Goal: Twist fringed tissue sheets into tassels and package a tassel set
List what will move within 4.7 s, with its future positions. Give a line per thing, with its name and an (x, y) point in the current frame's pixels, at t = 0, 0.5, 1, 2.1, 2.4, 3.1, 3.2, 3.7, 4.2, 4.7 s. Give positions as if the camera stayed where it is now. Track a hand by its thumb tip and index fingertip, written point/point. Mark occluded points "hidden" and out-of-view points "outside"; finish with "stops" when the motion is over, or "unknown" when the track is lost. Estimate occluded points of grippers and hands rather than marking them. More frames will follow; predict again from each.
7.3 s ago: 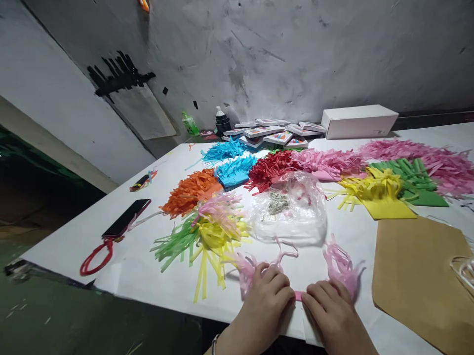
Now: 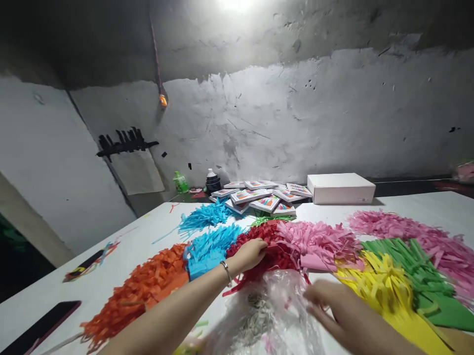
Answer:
stack of red fringed tissue sheets: (268, 247) (251, 261) (161, 286) hidden hidden hidden hidden hidden hidden hidden
left hand: (269, 257)/(269, 250) (254, 233)/(254, 228) (165, 243)/(177, 237) outside outside outside outside outside outside outside

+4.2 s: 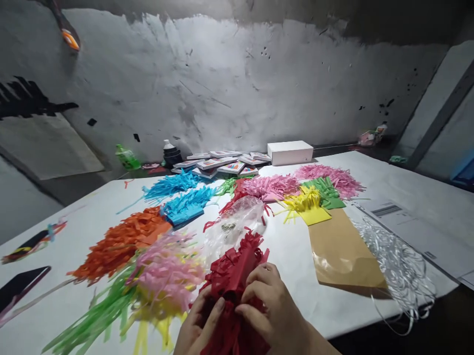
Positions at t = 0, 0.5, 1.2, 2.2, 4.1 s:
stack of red fringed tissue sheets: (234, 286) (239, 298) (240, 302) (246, 296) (216, 206)
left hand: (225, 298)/(218, 285) (222, 296)/(224, 286) (225, 302)/(225, 288) (219, 313)/(237, 293) (237, 278)/(243, 278)
right hand: (240, 304)/(242, 308) (244, 303)/(247, 309) (241, 308)/(246, 317) (254, 285)/(245, 284) unknown

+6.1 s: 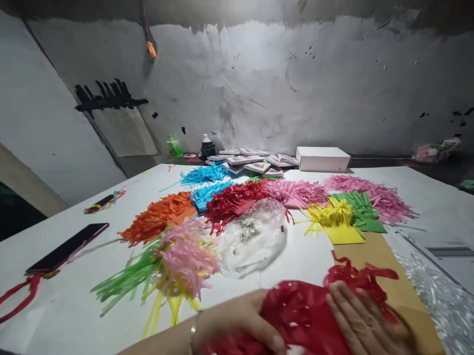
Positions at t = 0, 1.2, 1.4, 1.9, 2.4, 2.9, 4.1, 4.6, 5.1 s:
red fringed tissue sheet: (307, 316) (271, 312) (271, 312) (268, 316) (268, 311) (265, 310) (270, 323) (267, 327) (264, 324)
left hand: outside/(300, 323) (254, 338)/(269, 340) (256, 340)/(269, 342) (252, 344)/(268, 341) (250, 298)/(247, 313) (247, 296)/(246, 306) (267, 319)/(270, 327) (248, 309)/(249, 320) (258, 314)/(258, 302)
right hand: (351, 339)/(323, 303) (298, 342)/(293, 348) (290, 343)/(286, 341) (294, 339)/(281, 331) (286, 299)/(289, 323) (284, 320)/(271, 313) (280, 324)/(273, 319) (286, 308)/(284, 321) (276, 315)/(267, 317)

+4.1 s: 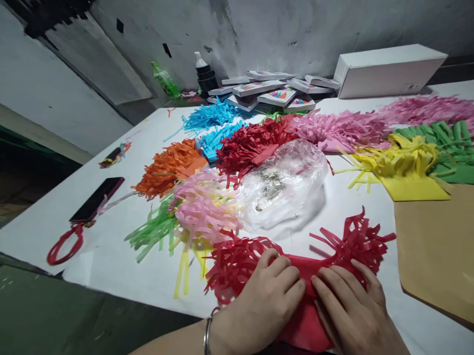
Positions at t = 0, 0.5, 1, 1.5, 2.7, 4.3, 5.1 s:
red fringed tissue sheet: (307, 291) (302, 289) (300, 289) (303, 292) (307, 298) (296, 257) (283, 241)
left hand: (305, 288)/(306, 291) (277, 268)/(278, 276) (291, 275)/(289, 263) (283, 279)/(285, 286) (286, 281)/(290, 287) (312, 302)/(319, 293) (284, 266)/(275, 270)
right hand: (324, 300)/(310, 286) (328, 277)/(321, 283) (317, 287)/(302, 281) (334, 296)/(318, 285) (335, 294)/(323, 291) unknown

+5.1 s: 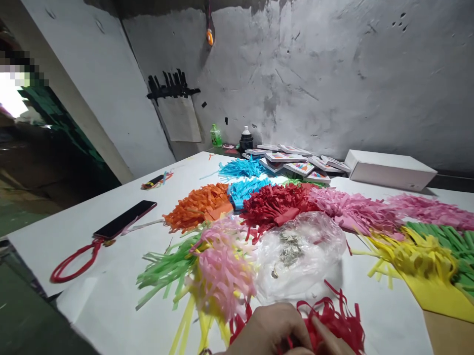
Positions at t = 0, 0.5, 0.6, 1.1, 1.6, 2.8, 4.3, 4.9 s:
red fringed tissue sheet: (315, 326) (322, 333) (321, 330) (296, 337) (292, 343) (304, 351) (313, 354) outside
small metal ring: hidden hidden hidden hidden (297, 271) (311, 292) (320, 292) (319, 293)
left hand: outside outside (308, 347)/(313, 351) (292, 270)/(293, 277) (292, 269)/(293, 278) (316, 292)/(312, 288) (322, 300)/(321, 296) (312, 295)/(323, 298)

